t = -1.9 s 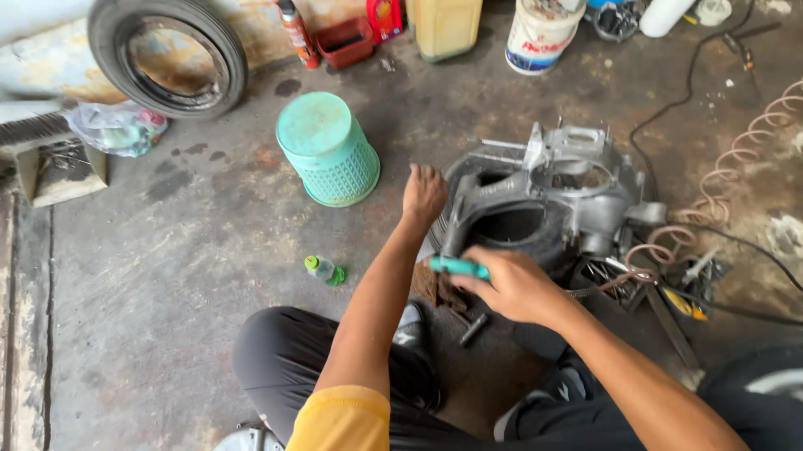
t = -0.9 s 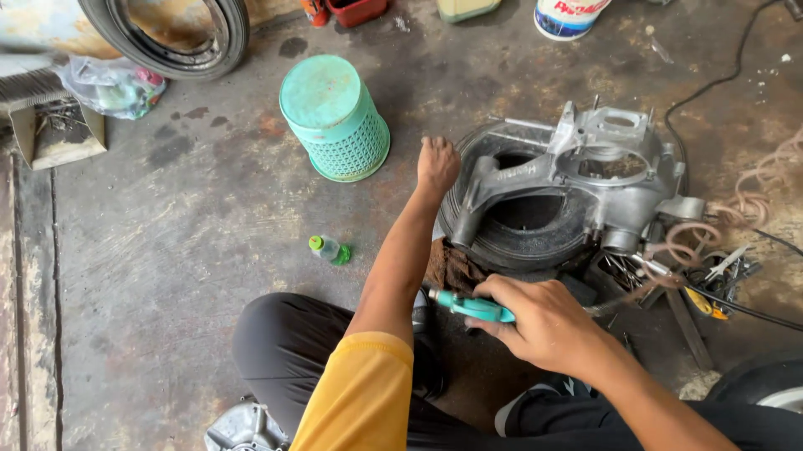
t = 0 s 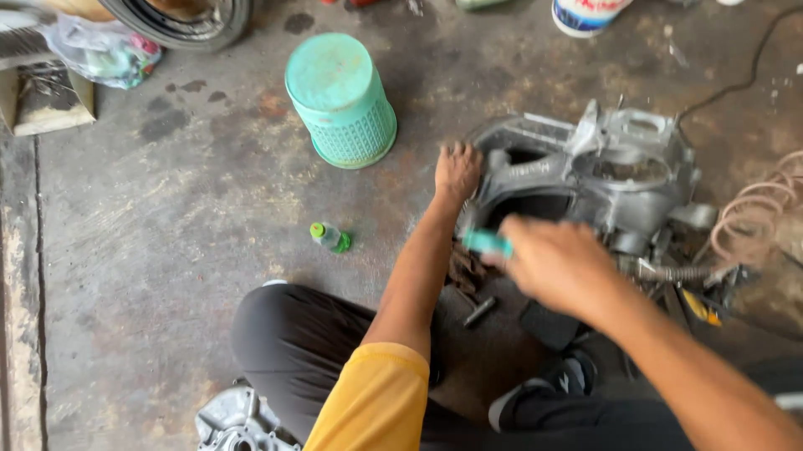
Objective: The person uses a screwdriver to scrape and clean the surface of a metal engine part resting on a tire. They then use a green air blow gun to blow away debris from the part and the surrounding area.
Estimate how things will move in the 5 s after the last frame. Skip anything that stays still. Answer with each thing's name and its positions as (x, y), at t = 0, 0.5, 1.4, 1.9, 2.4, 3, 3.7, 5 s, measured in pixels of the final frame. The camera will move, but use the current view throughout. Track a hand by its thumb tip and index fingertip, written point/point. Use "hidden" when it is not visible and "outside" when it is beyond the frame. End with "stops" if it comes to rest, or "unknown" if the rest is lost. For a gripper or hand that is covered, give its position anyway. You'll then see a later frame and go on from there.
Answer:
green air blow gun: (487, 243) (511, 187) (518, 206) (492, 250) (490, 215) (493, 212) (499, 192) (556, 181)
left hand: (472, 169)/(474, 158) (481, 184)/(488, 165) (404, 120)/(486, 113) (396, 98)/(449, 88) (449, 117)/(445, 124) (470, 140)/(466, 117) (476, 162)/(484, 142) (494, 156)/(510, 143)
right hand: (498, 259)/(512, 245) (510, 195)/(526, 185) (520, 208)/(521, 189) (497, 256)/(497, 239) (491, 224)/(499, 209) (498, 213)/(506, 197) (498, 198)/(508, 183) (547, 196)/(557, 176)

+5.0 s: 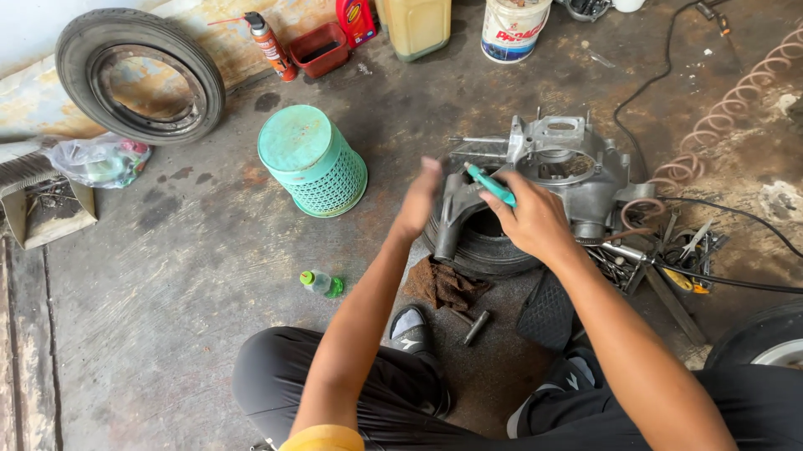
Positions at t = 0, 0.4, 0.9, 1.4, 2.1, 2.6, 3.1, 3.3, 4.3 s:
green air blow gun: (492, 185) (477, 213) (458, 262) (444, 264) (455, 265) (503, 218) (663, 214) (661, 198) (759, 289)
left hand: (434, 175)/(450, 160) (368, 158)/(440, 139) (392, 147)/(414, 146) (400, 144)/(416, 148) (428, 151)/(426, 158) (463, 179)/(480, 163) (633, 251)/(653, 181) (677, 237)/(703, 192) (734, 296)/(754, 284)
right hand: (487, 200)/(493, 181) (479, 226)/(485, 213) (459, 266)/(463, 252) (446, 281)/(448, 271) (455, 279)/(453, 263) (506, 233)/(510, 193) (630, 225)/(670, 203) (722, 238)/(789, 172) (799, 221)/(792, 213)

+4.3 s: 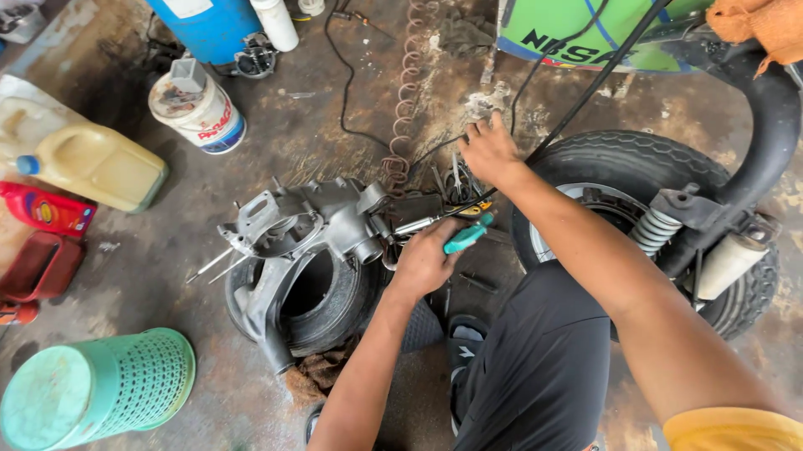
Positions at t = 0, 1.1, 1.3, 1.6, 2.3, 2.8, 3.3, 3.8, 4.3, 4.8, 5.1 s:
green air blow gun: (467, 236) (458, 198) (447, 191) (459, 196) (486, 238) (499, 237) (512, 265) (497, 233) (481, 201) (478, 186) (472, 148)
left hand: (460, 253)/(462, 235) (460, 209)/(447, 210) (450, 200)/(437, 205) (462, 210)/(449, 209) (483, 250)/(478, 242) (496, 256)/(493, 243) (510, 277)/(510, 264) (493, 247)/(490, 234) (477, 213)/(471, 205) (476, 200)/(467, 193) (483, 163)/(464, 149)
right hand: (471, 149)/(467, 143) (486, 152)/(460, 125) (488, 158)/(457, 132) (469, 159)/(462, 125) (485, 151)/(480, 124) (485, 150)/(479, 131) (481, 168)/(477, 150) (482, 150)/(485, 149) (491, 157)/(492, 155) (490, 154)/(474, 130) (475, 195)/(464, 156)

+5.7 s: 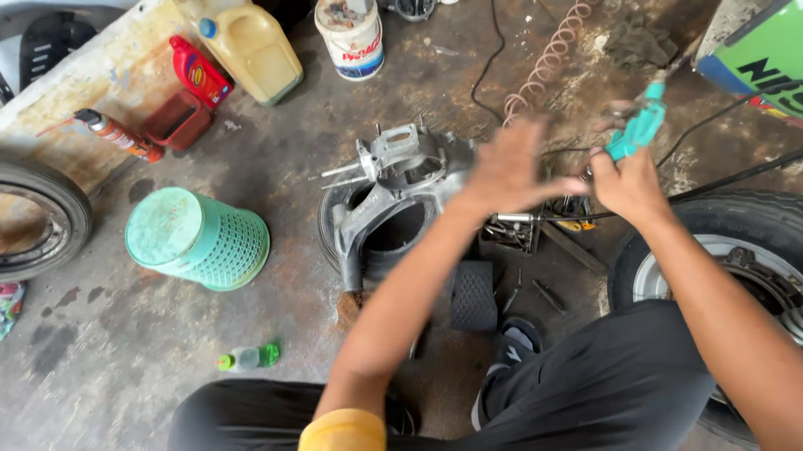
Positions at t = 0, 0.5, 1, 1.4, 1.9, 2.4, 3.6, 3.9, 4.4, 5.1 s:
green air blow gun: (640, 127) (530, 193) (524, 193) (530, 178) (472, 202) (503, 160) (472, 211) (460, 219) (466, 224) (483, 236)
silver metal engine casing: (404, 184) (403, 187) (393, 186) (389, 187) (387, 178) (381, 177) (397, 195) stops
left hand: (577, 192)/(544, 123) (382, 165)/(383, 141) (380, 167)/(360, 132) (379, 172)/(368, 137) (374, 172)/(367, 138) (368, 156)/(364, 140) (389, 154)/(379, 145) (376, 188)/(396, 149) (359, 175)/(372, 159) (364, 161)/(374, 156)
right hand: (603, 152)/(618, 100) (541, 204)/(529, 184) (520, 203)/(527, 182) (526, 189)/(529, 159) (486, 211)/(481, 187) (498, 172)/(506, 155) (477, 226)/(474, 207) (473, 227)/(468, 210) (478, 234)/(479, 224) (495, 245)/(489, 228)

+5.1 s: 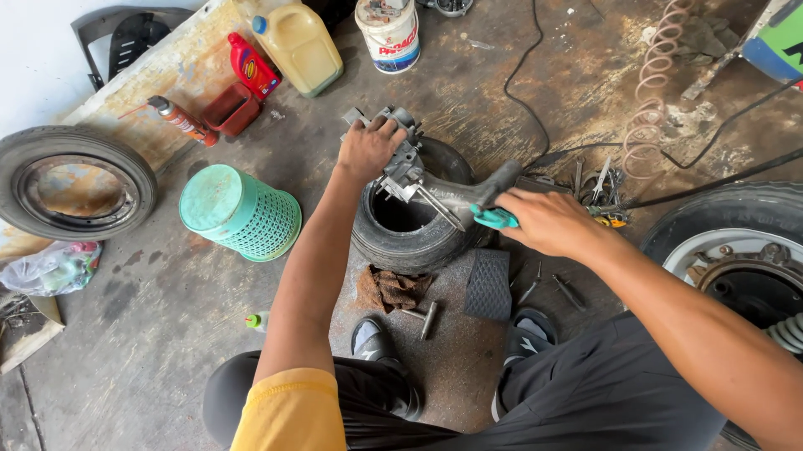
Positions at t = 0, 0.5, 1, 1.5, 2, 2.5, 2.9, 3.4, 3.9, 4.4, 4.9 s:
green air blow gun: (494, 218) (534, 218) (494, 177) (483, 178) (419, 176) (421, 159) (417, 212) (396, 236) (388, 216) (391, 226) (435, 214)
silver metal engine casing: (417, 175) (418, 175) (410, 175) (392, 173) (387, 177) (385, 172) (387, 172) (388, 171) (385, 166) stops
left hand: (385, 141)/(394, 136) (387, 139)/(396, 132) (380, 149)/(394, 139) (378, 147)/(369, 146) (395, 153)/(365, 124) (392, 165)/(371, 125) (396, 158)/(379, 117) (400, 158)/(376, 119) (409, 157)/(376, 122) stops
right hand: (506, 228)/(502, 211) (544, 227)/(542, 217) (495, 191)/(498, 167) (492, 192)/(489, 166) (428, 192)/(436, 176) (419, 180)/(432, 173) (425, 208)/(432, 196) (408, 242)/(408, 225) (396, 234)/(403, 221) (397, 233)/(404, 221) (437, 227)/(448, 218)

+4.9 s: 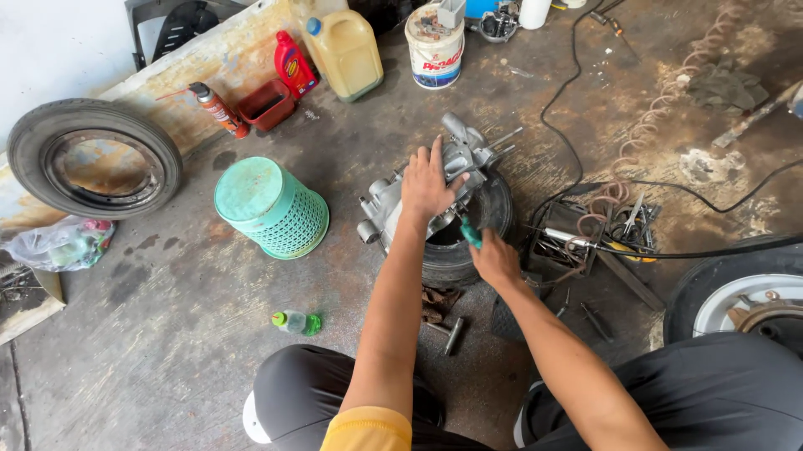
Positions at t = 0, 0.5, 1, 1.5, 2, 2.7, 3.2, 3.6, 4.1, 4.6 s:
green air blow gun: (469, 233) (491, 215) (492, 218) (493, 208) (495, 206) (466, 243) (444, 240) (469, 227) (455, 211) (450, 193)
left hand: (469, 175)/(439, 137) (471, 177)/(440, 138) (471, 176)/(440, 137) (472, 173)/(441, 139) (467, 165)/(441, 140) (462, 173)/(438, 144) (443, 164)/(441, 136) (425, 159)/(422, 159) (428, 163)/(429, 165) (425, 168)/(424, 147)
right hand: (471, 246)/(481, 238) (489, 225)/(497, 213) (491, 222)/(500, 219) (490, 220)/(498, 217) (493, 214)/(502, 210) (469, 250)/(469, 230) (454, 250)/(455, 234) (473, 230)/(480, 216) (460, 218)/(468, 208) (455, 196)/(465, 186)

